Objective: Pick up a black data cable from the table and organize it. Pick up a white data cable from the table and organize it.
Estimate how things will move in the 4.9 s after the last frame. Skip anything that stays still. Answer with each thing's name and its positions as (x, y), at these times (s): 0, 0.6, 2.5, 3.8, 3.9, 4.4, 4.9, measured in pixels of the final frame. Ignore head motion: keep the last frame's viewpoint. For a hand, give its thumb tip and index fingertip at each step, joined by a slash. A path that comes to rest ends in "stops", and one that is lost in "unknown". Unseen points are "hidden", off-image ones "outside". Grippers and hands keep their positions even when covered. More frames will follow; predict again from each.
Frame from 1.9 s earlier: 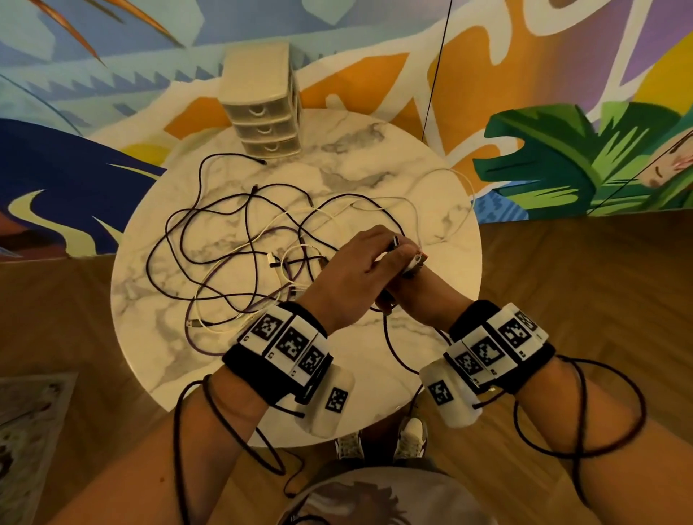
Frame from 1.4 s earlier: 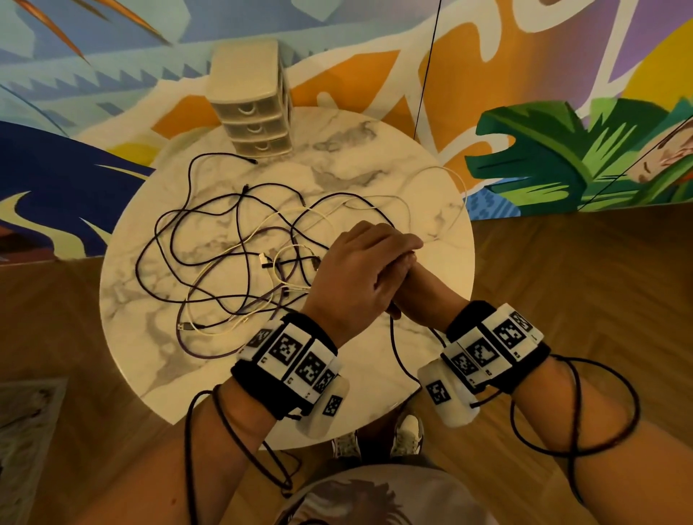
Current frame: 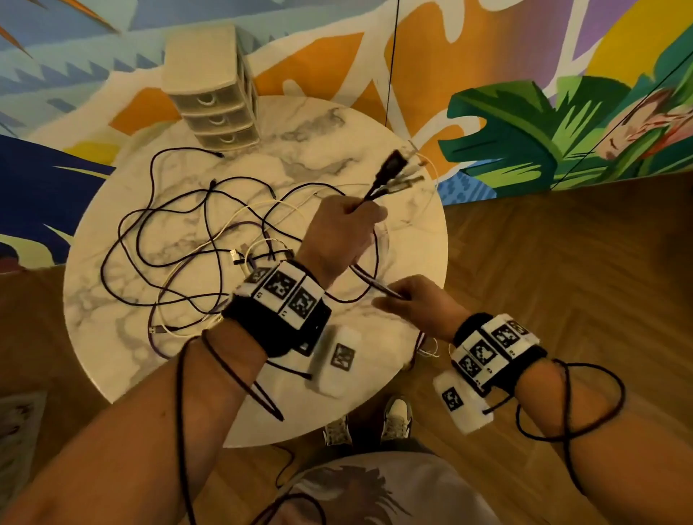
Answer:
bundle of black and white cables: (366, 244) (514, 268) (485, 357) (413, 313) (401, 308) (407, 284) (457, 274)
white data cable: (344, 193) (344, 193) (344, 193) (348, 265) (342, 315) (342, 299) (367, 310)
left hand: (379, 207)/(364, 233) (539, 222)/(500, 227) (523, 279)/(514, 269) (336, 325)/(345, 312) (346, 330)/(355, 318) (287, 309)/(288, 303) (342, 313)/(344, 303)
right hand: (372, 298)/(392, 314) (527, 322)/(526, 350) (451, 285)/(459, 293) (389, 305)/(375, 340) (373, 302)/(361, 330) (384, 269)/(369, 296) (431, 261)/(409, 273)

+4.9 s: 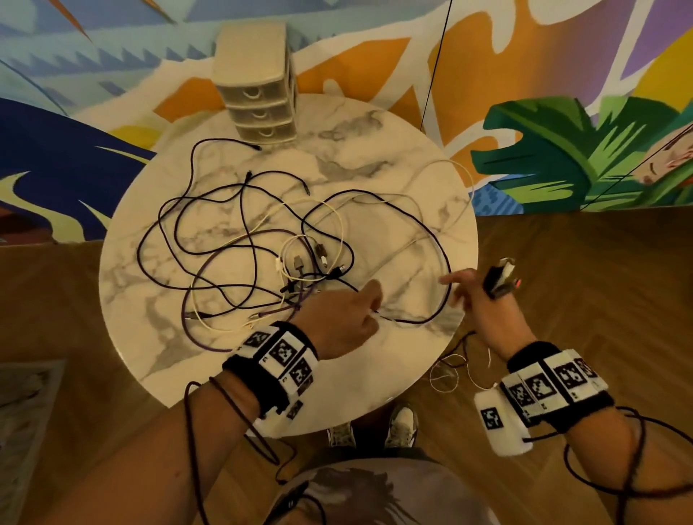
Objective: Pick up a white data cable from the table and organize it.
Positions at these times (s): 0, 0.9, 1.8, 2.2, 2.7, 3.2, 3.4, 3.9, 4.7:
bundle of black and white cables: (493, 286) (455, 293) (500, 276) (530, 264) (441, 289) (509, 258) (440, 281) (532, 250) (467, 255)
white data cable: (390, 314) (414, 222) (420, 265) (419, 258) (413, 236) (416, 265) (416, 233) (418, 245) (418, 230)
left hand: (373, 313)/(375, 304) (450, 278)/(455, 280) (432, 348)/(421, 346) (359, 240)/(347, 246) (399, 284)/(389, 279) (365, 261)/(347, 283) (401, 263)/(386, 280) (325, 268)/(329, 258) (399, 245)/(383, 258)
right hand: (467, 270)/(442, 280) (396, 288)/(416, 312) (512, 233)/(496, 269) (548, 222)/(527, 262) (411, 276)/(400, 319) (457, 243)/(471, 302) (403, 276)/(422, 338) (506, 216)/(462, 221) (435, 231)/(402, 257)

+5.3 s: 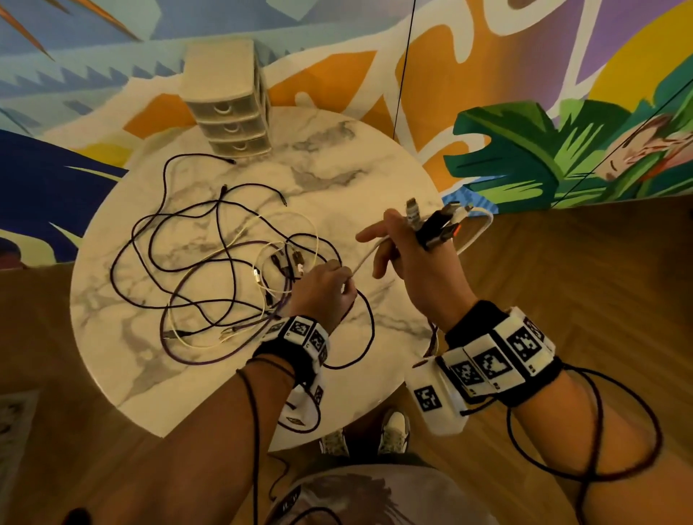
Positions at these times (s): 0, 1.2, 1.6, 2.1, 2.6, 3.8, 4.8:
bundle of black and white cables: (431, 231) (434, 270) (441, 235) (460, 241) (488, 239) (597, 287) (618, 278)
white data cable: (368, 255) (388, 251) (363, 265) (363, 259) (361, 207) (533, 290) (663, 218)
left hand: (350, 281)/(347, 285) (351, 253)/(344, 260) (329, 287)/(321, 284) (311, 280)/(308, 275) (294, 244)/(296, 256) (522, 309)/(514, 319) (658, 263)/(643, 288)
right hand: (394, 208)/(364, 235) (408, 252)/(380, 270) (408, 223)/(378, 246) (429, 216)/(391, 238) (468, 205)/(420, 224) (566, 264)/(530, 304) (554, 319)/(552, 334)

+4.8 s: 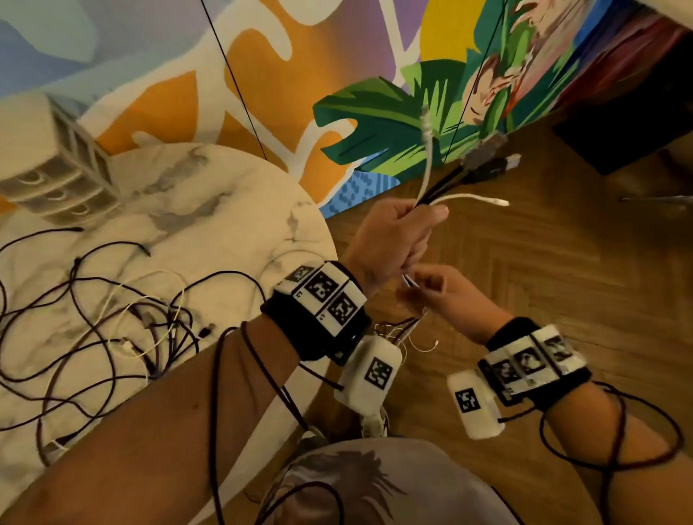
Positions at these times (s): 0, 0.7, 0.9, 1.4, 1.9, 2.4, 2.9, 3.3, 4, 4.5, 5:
bundle of black and white cables: (417, 233) (447, 235) (446, 233) (454, 228) (441, 249) (379, 263) (350, 356) (338, 356) (376, 314) (343, 310) (357, 287)
white data cable: (427, 168) (498, 226) (517, 208) (504, 171) hidden hidden hidden hidden hidden hidden hidden
white data cable: (298, 252) (298, 252) (298, 252) (298, 252) (298, 252) (298, 252) (298, 252) (298, 252) (293, 254) (284, 263) (286, 289)
left hand: (437, 209)/(418, 240) (482, 197)/(436, 196) (501, 178)/(447, 181) (483, 181)/(463, 197) (426, 263)/(436, 251) (376, 247)/(355, 211) (369, 278)/(378, 245) (353, 280)/(352, 276) (280, 346)/(280, 333) (294, 367)/(288, 362) (182, 362)/(183, 380)
right hand: (391, 287)/(398, 300) (444, 314)/(444, 326) (450, 324)/(458, 349) (456, 326)/(467, 325) (396, 225)/(370, 229) (338, 259)/(330, 276) (328, 303)/(311, 273) (315, 314)/(312, 312) (354, 296)/(353, 340) (320, 295)/(310, 329) (337, 277)/(326, 316)

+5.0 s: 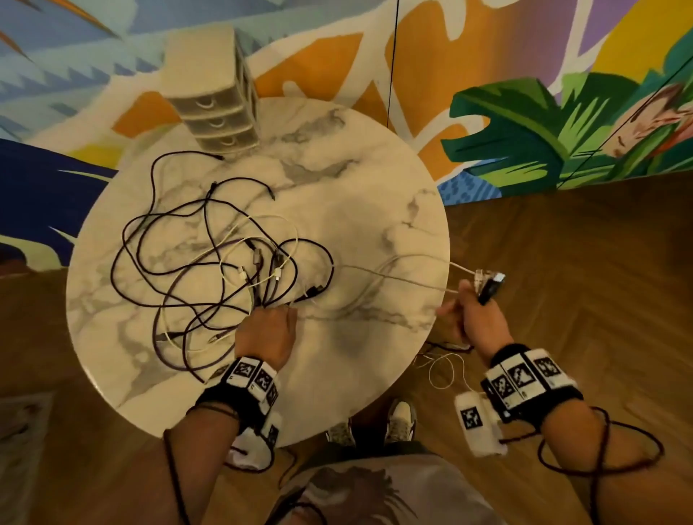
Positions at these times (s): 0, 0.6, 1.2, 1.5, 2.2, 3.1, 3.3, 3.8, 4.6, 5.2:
bundle of black and white cables: (484, 294) (374, 295) (401, 271) (404, 271) (404, 266) (495, 283) (522, 293) (571, 291) (616, 296) (614, 257)
white data cable: (395, 271) (449, 245) (442, 239) (432, 236) (450, 240) (418, 238) (430, 239) (458, 236) (551, 350) hidden
left hand: (295, 307)/(287, 322) (351, 287)/(341, 289) (361, 285)/(355, 280) (322, 267)/(316, 286) (347, 255)/(354, 250) (434, 337)/(456, 314) (394, 316)/(399, 295) (420, 280)/(415, 286) (615, 325)/(628, 298) outside
right hand: (464, 277)/(440, 313) (351, 289)/(362, 317) (364, 271)/(359, 282) (371, 269)/(368, 279) (365, 258)/(359, 283) (499, 221)/(466, 267) (529, 232)/(494, 273) (572, 240)/(542, 278) (622, 241)/(602, 280) (533, 297)/(566, 325)

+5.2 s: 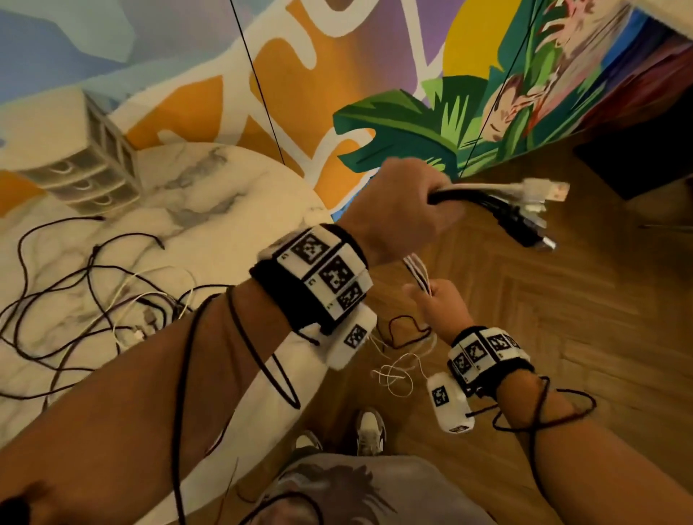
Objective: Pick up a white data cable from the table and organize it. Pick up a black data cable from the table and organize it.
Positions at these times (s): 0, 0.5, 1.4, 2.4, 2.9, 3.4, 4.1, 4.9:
bundle of black and white cables: (428, 238) (458, 257) (449, 215) (419, 207) (361, 240) (368, 252) (353, 264) (329, 321)
black data cable: (217, 287) (217, 287) (217, 287) (217, 287) (217, 287) (217, 287) (217, 287) (246, 321)
left hand: (459, 195)/(435, 217) (471, 224)/(440, 239) (461, 216)/(445, 221) (432, 195)/(426, 199) (353, 173)/(337, 201) (391, 261)/(396, 254) (378, 253)/(366, 221) (227, 340)/(226, 345)
right hand: (402, 286)/(428, 305) (429, 292)/(436, 310) (407, 285)/(424, 305) (385, 299)/(403, 265) (433, 282)/(439, 307) (369, 261)/(349, 237) (312, 277)/(303, 284) (302, 318)/(317, 358)

